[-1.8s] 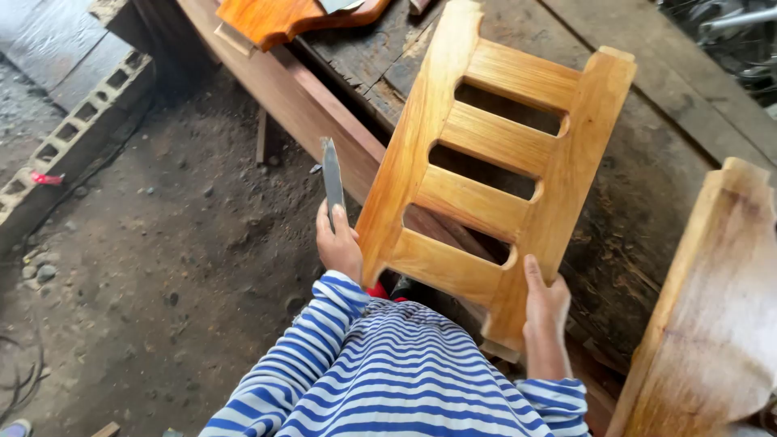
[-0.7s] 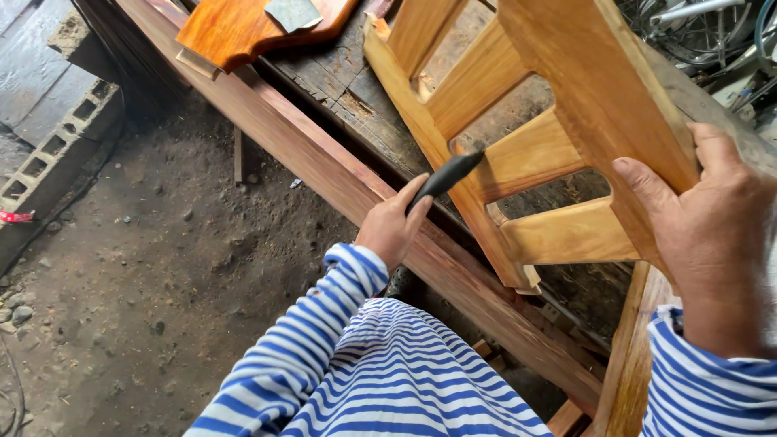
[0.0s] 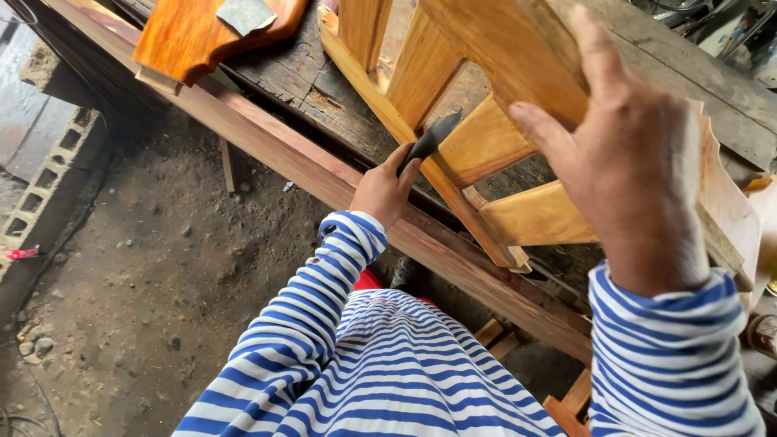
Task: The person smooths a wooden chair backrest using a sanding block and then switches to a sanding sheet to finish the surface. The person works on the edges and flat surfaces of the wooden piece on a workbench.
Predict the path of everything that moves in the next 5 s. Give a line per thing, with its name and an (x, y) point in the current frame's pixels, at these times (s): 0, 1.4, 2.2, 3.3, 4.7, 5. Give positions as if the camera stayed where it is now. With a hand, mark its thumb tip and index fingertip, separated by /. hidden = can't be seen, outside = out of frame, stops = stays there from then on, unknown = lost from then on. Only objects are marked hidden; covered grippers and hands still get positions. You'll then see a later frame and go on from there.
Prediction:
slatted wooden chair backrest: (498, 109) (494, 111) (466, 101) (470, 103) (460, 107) (459, 103)
rolled dark gray sandpaper: (427, 142) (415, 155) (423, 143) (411, 160) (430, 132) (428, 137)
left hand: (417, 161)/(414, 146) (406, 165)/(392, 187) (417, 154)/(402, 177) (404, 168)/(389, 197) (417, 138)/(410, 172) (415, 144)/(402, 175)
right hand: (518, 109)/(585, 5) (488, 89)/outside (485, 88)/outside (483, 72)/(563, 63) (475, 81)/(553, 77) (474, 76)/(558, 72)

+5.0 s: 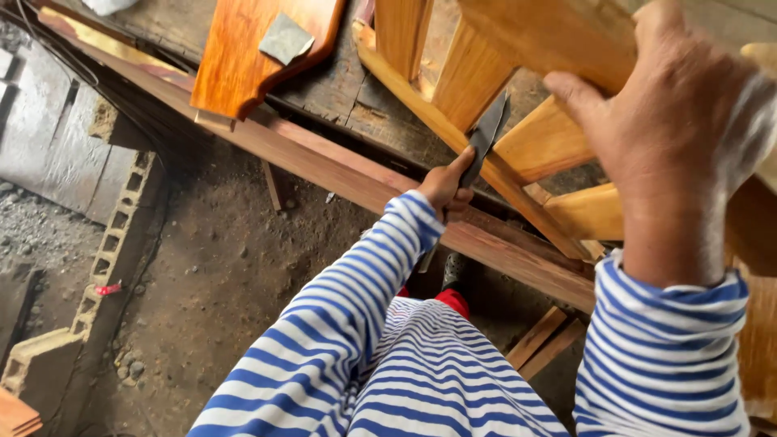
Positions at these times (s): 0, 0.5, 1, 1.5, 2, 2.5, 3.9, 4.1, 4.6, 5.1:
slatted wooden chair backrest: (528, 103) (526, 100) (528, 97) (532, 98) (523, 106) (530, 110) (542, 95) (549, 91) (560, 80) (551, 82)
rolled dark gray sandpaper: (483, 137) (475, 153) (467, 168) (482, 141) (487, 139) (482, 137) (415, 193) (455, 177) (466, 169) (482, 152)
thin flat wooden stick: (449, 212) (436, 219) (434, 227) (438, 203) (441, 204) (444, 204) hidden hidden hidden hidden
left hand: (471, 146)/(460, 180) (460, 160)/(456, 197) (453, 175)/(443, 210) (461, 149)/(468, 191) (472, 150)/(457, 184) (467, 148)/(460, 181) (401, 207)/(396, 225) (439, 191)/(424, 206) (452, 179)/(447, 201) (467, 158)/(463, 200)
right hand: (543, 72)/(645, 54) (550, 77)/(648, 56) (550, 79)/(653, 63) (550, 75)/(646, 58) (538, 93)/(634, 76) (531, 91)/(631, 73) (573, 60)/(673, 33) (575, 54)/(675, 27) (610, 29)/outside (596, 41)/(692, 12)

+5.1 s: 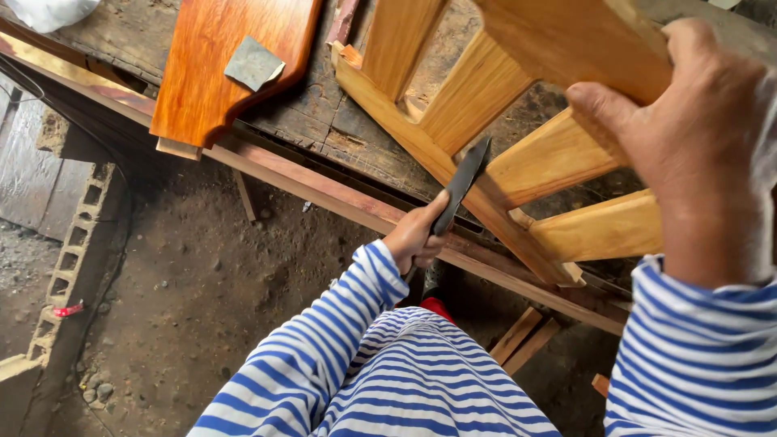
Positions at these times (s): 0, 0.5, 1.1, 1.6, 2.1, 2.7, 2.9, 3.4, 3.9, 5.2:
slatted wooden chair backrest: (528, 121) (517, 137) (510, 136) (516, 129) (512, 133) (517, 134) (523, 115) (530, 119) (506, 153) (514, 155)
rolled dark gray sandpaper: (461, 183) (462, 172) (459, 175) (465, 166) (470, 152) (453, 175) (372, 225) (355, 237) (386, 245) (413, 244)
left hand: (446, 189)/(443, 231) (451, 181)/(434, 210) (447, 187)/(450, 212) (453, 181)/(447, 210) (458, 174)/(448, 190) (432, 221)/(439, 188) (361, 241)/(365, 261) (346, 253)/(352, 277) (392, 265)/(391, 275) (423, 267)/(417, 275)
right hand: (572, 85)/(663, 64) (542, 117)/(644, 103) (529, 120)/(632, 105) (544, 106)/(642, 83) (532, 111)/(637, 95) (547, 112)/(648, 103) (571, 85)/(663, 69) (622, 55)/(666, 73) (591, 120)/(614, 133) (455, 210)/(463, 178)

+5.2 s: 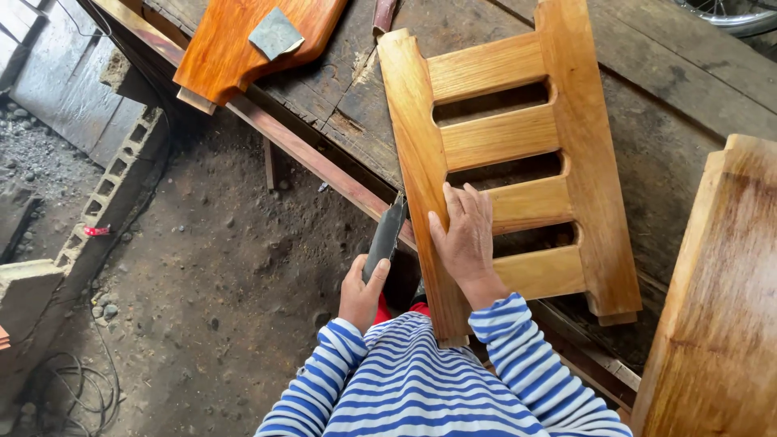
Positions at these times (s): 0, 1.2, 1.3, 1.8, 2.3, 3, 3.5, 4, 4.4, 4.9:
slatted wooden chair backrest: (504, 172) (505, 175) (505, 175) (502, 173) (504, 173) (502, 173) (497, 203) (489, 259) (481, 266) (483, 266)
rolled dark gray sandpaper: (385, 238) (431, 260) (436, 263) (400, 213) (414, 204) (407, 181) (419, 221) (415, 287) (411, 306) (422, 301)
left hand: (387, 262)/(383, 270) (414, 285)/(413, 266) (418, 287)/(419, 262) (381, 241)/(382, 223) (391, 228)/(399, 192) (380, 201)/(396, 172) (386, 237)/(408, 208) (381, 309)/(400, 280) (380, 327)/(398, 294) (396, 313)/(420, 290)
right hand: (431, 213)/(445, 184) (434, 226)/(433, 248) (445, 232)/(432, 244) (441, 273)/(462, 253) (441, 249)/(460, 247) (430, 297)/(456, 309) (416, 326)/(440, 330) (430, 397)/(457, 387) (451, 389)/(472, 383) (452, 391)/(472, 384)

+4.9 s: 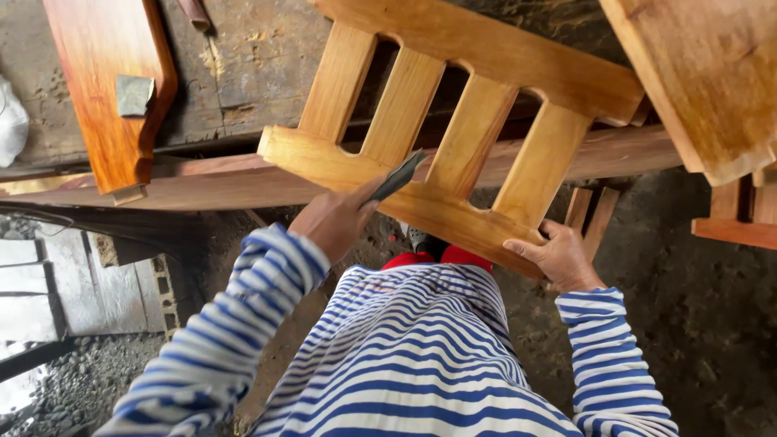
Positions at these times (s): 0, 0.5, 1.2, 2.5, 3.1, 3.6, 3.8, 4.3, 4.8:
slatted wooden chair backrest: (439, 124) (439, 120) (436, 147) (408, 127) (395, 135) (404, 105) (402, 90) (417, 90) (381, 70)
rolled dark gray sandpaper: (395, 180) (413, 168) (411, 206) (385, 192) (382, 197) (336, 145) (248, 139) (220, 92) (241, 82)
left hand: (379, 205)/(387, 174) (413, 191)/(412, 163) (418, 222)/(413, 212) (385, 209)/(382, 185) (382, 237)/(374, 190) (337, 155)/(326, 127) (244, 145)/(219, 126) (208, 114)/(189, 98) (184, 91)/(197, 76)
right hand: (504, 244)/(520, 227) (500, 240)/(519, 230) (514, 263)/(531, 248) (497, 216)/(515, 213) (498, 213)/(517, 209) (505, 172)/(525, 168) (502, 150)/(523, 159) (514, 120)/(537, 144) (348, 60)/(364, 46)

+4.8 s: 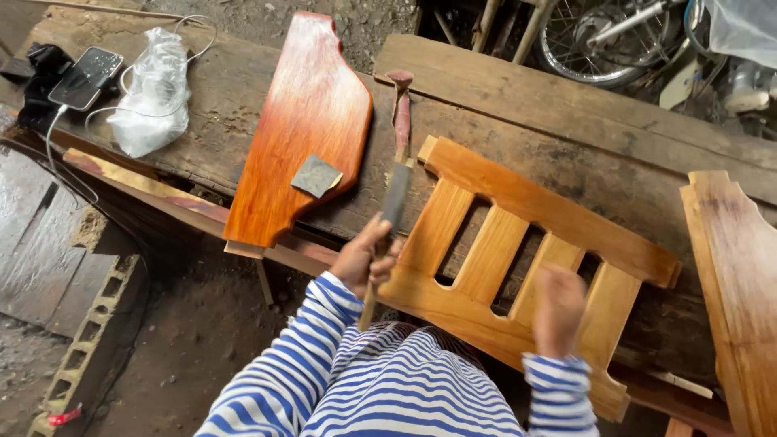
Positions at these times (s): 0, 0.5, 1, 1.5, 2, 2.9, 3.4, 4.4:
rolled dark gray sandpaper: (393, 204) (419, 194) (385, 171) stops
thin flat wooden stick: (382, 249) (387, 257) (297, 310) (331, 254) (433, 229) (540, 308) (553, 325) (444, 297)
curled reddish sandpaper sheet: (402, 115) (402, 115) (402, 118) (441, 121) (460, 222) (562, 340) (562, 362) (474, 314)
left hand: (389, 221)/(393, 206) (383, 306)/(365, 282) (314, 321)/(320, 315) (347, 275)/(353, 268) (465, 231)/(453, 227) (537, 337)/(537, 326) (555, 357)/(563, 349) (430, 284)/(455, 328)
right hand: (536, 272)/(550, 268) (408, 171)/(415, 159) (395, 157)/(407, 135) (451, 143)/(454, 142) (469, 272)/(477, 264) (572, 309)/(582, 285) (593, 289)/(589, 281) (534, 317)/(531, 320)

